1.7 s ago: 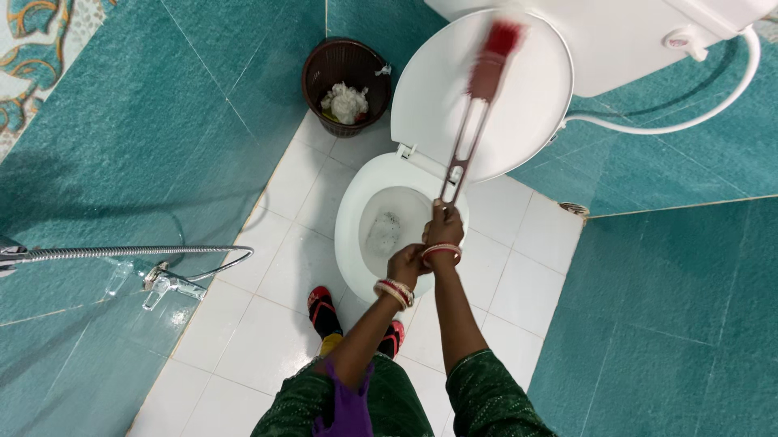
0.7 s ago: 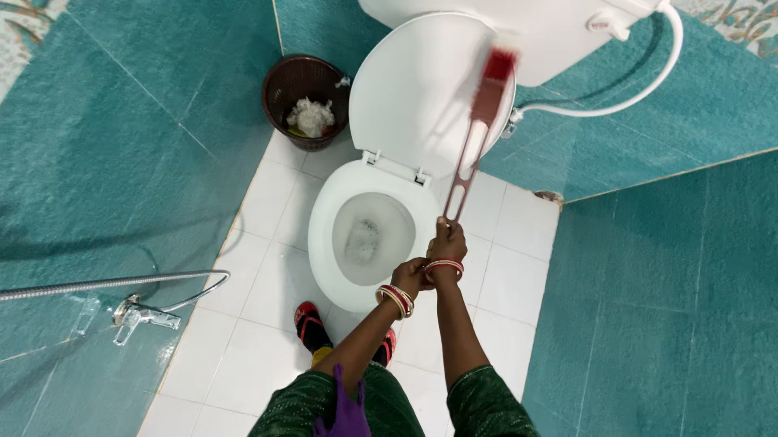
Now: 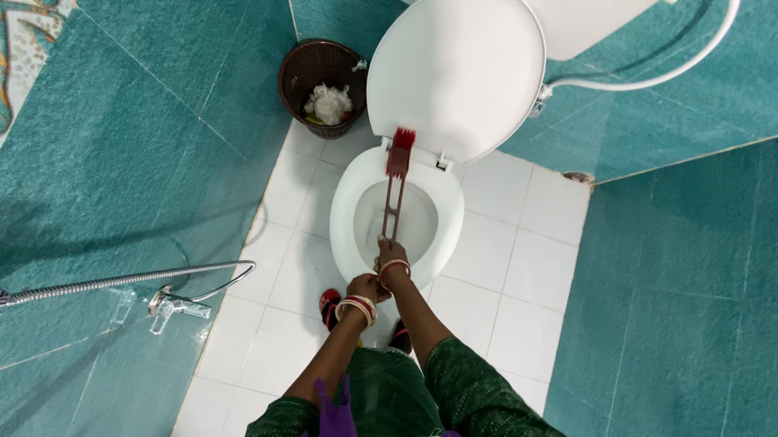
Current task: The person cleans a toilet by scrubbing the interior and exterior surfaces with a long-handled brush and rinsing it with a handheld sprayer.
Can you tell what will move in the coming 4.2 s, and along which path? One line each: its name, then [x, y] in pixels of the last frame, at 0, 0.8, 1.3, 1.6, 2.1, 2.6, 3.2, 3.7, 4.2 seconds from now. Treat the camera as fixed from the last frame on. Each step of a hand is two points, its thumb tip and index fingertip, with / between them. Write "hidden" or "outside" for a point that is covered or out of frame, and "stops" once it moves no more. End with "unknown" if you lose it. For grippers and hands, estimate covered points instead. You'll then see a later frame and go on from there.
red long-handled toilet brush: [394, 200] [394, 200] [387, 196] [413, 207] [416, 209] [428, 212] [508, 240] [546, 279] [573, 334]
chrome handheld sprayer: outside outside outside outside outside outside outside outside [339, 237]
left hand: [380, 278]/[387, 281] [386, 282]/[388, 286] [380, 272]/[388, 275] [402, 275]/[404, 278] [422, 289]/[416, 280] [393, 260]/[396, 258] [52, 200]/outside [64, 219]/[20, 192] [357, 238]/[357, 203]
right hand: [385, 235]/[382, 243] [385, 236]/[380, 245] [383, 231]/[380, 241] [402, 234]/[399, 246] [407, 231]/[405, 245] [431, 248]/[432, 254] [501, 291]/[499, 309] [525, 330]/[519, 346] [543, 382]/[532, 399]

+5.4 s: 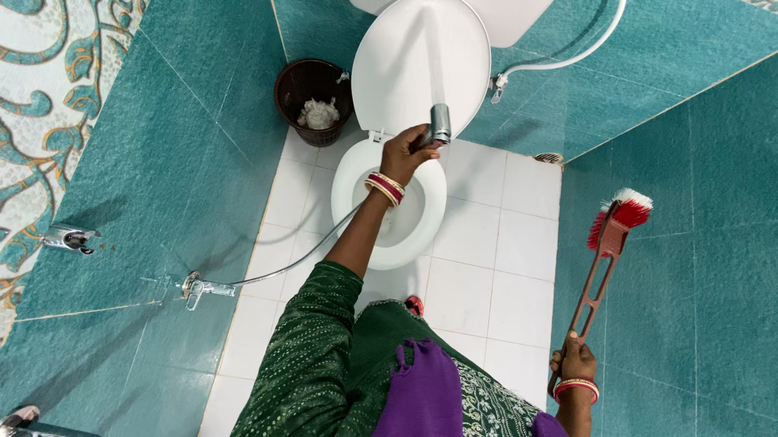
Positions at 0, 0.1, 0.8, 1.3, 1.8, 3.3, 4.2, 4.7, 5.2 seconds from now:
chrome handheld sprayer: [434, 130] [421, 130] [417, 169] [416, 196] [425, 185] [447, 197] [398, 160] [422, 178] [429, 206]
left hand: [437, 155]/[431, 129] [426, 153]/[419, 129] [420, 184]/[417, 169] [416, 209]/[415, 194] [429, 206]/[426, 184] [441, 213]/[444, 186] [407, 177]/[399, 156] [420, 193]/[420, 174] [427, 223]/[428, 206]

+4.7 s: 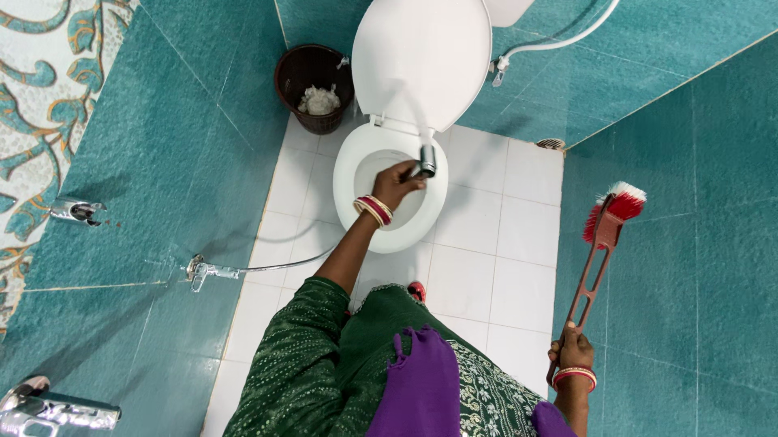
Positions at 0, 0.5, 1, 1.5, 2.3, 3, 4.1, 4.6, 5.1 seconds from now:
red long-handled toilet brush: [594, 272] [590, 274] [591, 271] [586, 268] [575, 273] [568, 281] [579, 296] [590, 296] [597, 293]
chrome handheld sprayer: [422, 165] [430, 194] [417, 212] [385, 207] [367, 235] [366, 257] [381, 274] [430, 278] [433, 251]
left hand: [421, 181]/[420, 161] [429, 212]/[429, 194] [416, 225]/[415, 208] [391, 225]/[388, 208] [374, 251]/[370, 237] [373, 271]/[369, 259] [386, 286]/[383, 276] [429, 293]/[429, 275] [432, 268]/[430, 246]
right hand: [571, 321]/[562, 339] [568, 322]/[559, 339] [569, 321]/[561, 340] [567, 321]/[561, 340] [559, 329]/[555, 349] [555, 337]/[550, 356] [563, 352]/[558, 371] [571, 353]/[566, 370] [577, 350]/[570, 367]

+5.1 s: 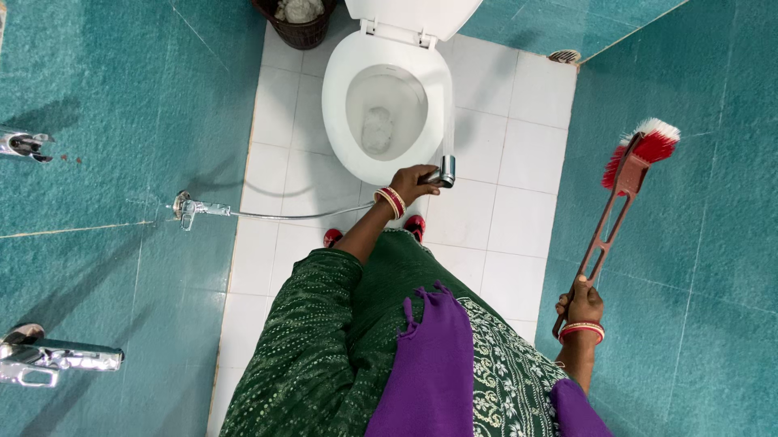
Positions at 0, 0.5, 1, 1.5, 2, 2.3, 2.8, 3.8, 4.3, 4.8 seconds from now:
red long-handled toilet brush: [611, 218] [609, 219] [609, 217] [607, 215] [605, 212] [600, 198] [565, 163] [535, 150] [538, 176] [551, 198]
chrome handheld sprayer: [440, 175] [433, 168] [421, 150] [404, 131] [405, 145] [416, 160] [115, 128] outside stops
white toilet lid: [411, 12] [411, 12] [411, 12] [411, 12] [411, 12] [411, 12] [411, 12] [411, 12] [411, 12] outside
left hand: [437, 194]/[436, 170] [429, 186]/[430, 164] [424, 171]/[418, 149] [408, 152]/[404, 130] [410, 163]/[404, 144] [422, 179]/[417, 158] [182, 147]/[140, 123] [61, 126]/outside outside outside
right hand: [583, 275]/[574, 291] [581, 273]/[572, 289] [581, 272]/[572, 289] [578, 271]/[569, 288] [577, 268]/[568, 284] [575, 258]/[567, 274] [550, 216]/[546, 236] [523, 211]/[518, 228] [524, 219]/[514, 237] [530, 231]/[521, 248]

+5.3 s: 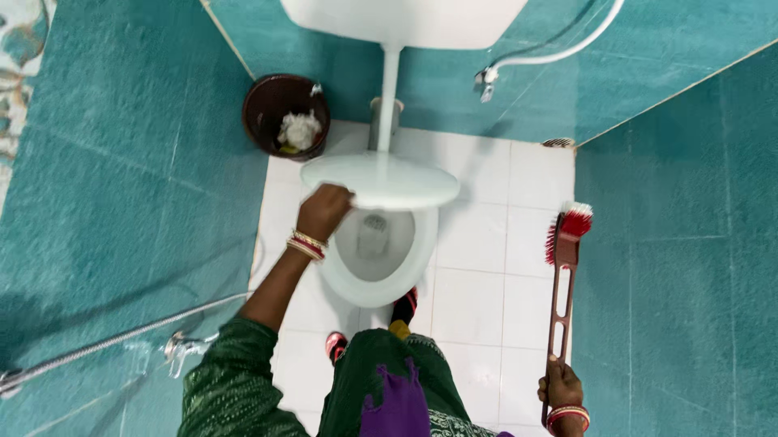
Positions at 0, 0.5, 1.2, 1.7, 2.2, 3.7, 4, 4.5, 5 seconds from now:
red long-handled toilet brush: [562, 303] [540, 330] [390, 221] [387, 204] [371, 206] [366, 231] [400, 235] [378, 242] [353, 253]
white toilet lid: [381, 181] [363, 214] [348, 202] stops
left hand: [352, 205]/[350, 196] [351, 293]/[353, 286] [393, 319]/[390, 302] [385, 286]/[392, 287] [382, 291]/[388, 290] [376, 314]/[389, 320] [386, 316]/[401, 321] [398, 331]/[401, 328] [389, 340]/[398, 339]
right hand: [550, 351]/[543, 368] [537, 390]/[534, 404] [398, 268]/[399, 270] [385, 244]/[383, 248] [374, 249]/[374, 253] [368, 281]/[368, 284] [384, 284]/[384, 290] [385, 288]/[386, 292] [371, 301]/[374, 305]

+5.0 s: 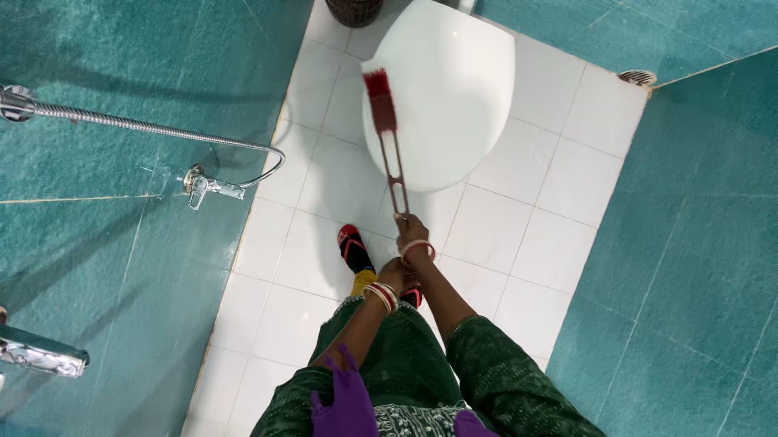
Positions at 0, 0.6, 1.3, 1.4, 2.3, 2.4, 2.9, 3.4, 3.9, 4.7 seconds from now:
red long-handled toilet brush: [393, 164] [405, 191] [439, 224] [413, 219] [400, 129] [422, 110] [476, 82] [418, 61] [424, 67] [393, 100]
left hand: [408, 261]/[417, 262] [419, 292]/[423, 288] [434, 322]/[444, 319] [437, 338]/[442, 327] [425, 230]/[427, 230] [417, 210]/[425, 214] [440, 171]/[446, 175] [421, 168]/[429, 168] [427, 174]/[434, 175] [409, 208]/[413, 207]
right hand: [401, 218]/[401, 224] [409, 247]/[409, 248] [433, 277]/[432, 281] [415, 272]/[414, 275] [408, 177]/[407, 191] [413, 163]/[410, 177] [454, 126]/[445, 141] [415, 115]/[415, 131] [423, 120]/[418, 132] [397, 155]/[399, 164]

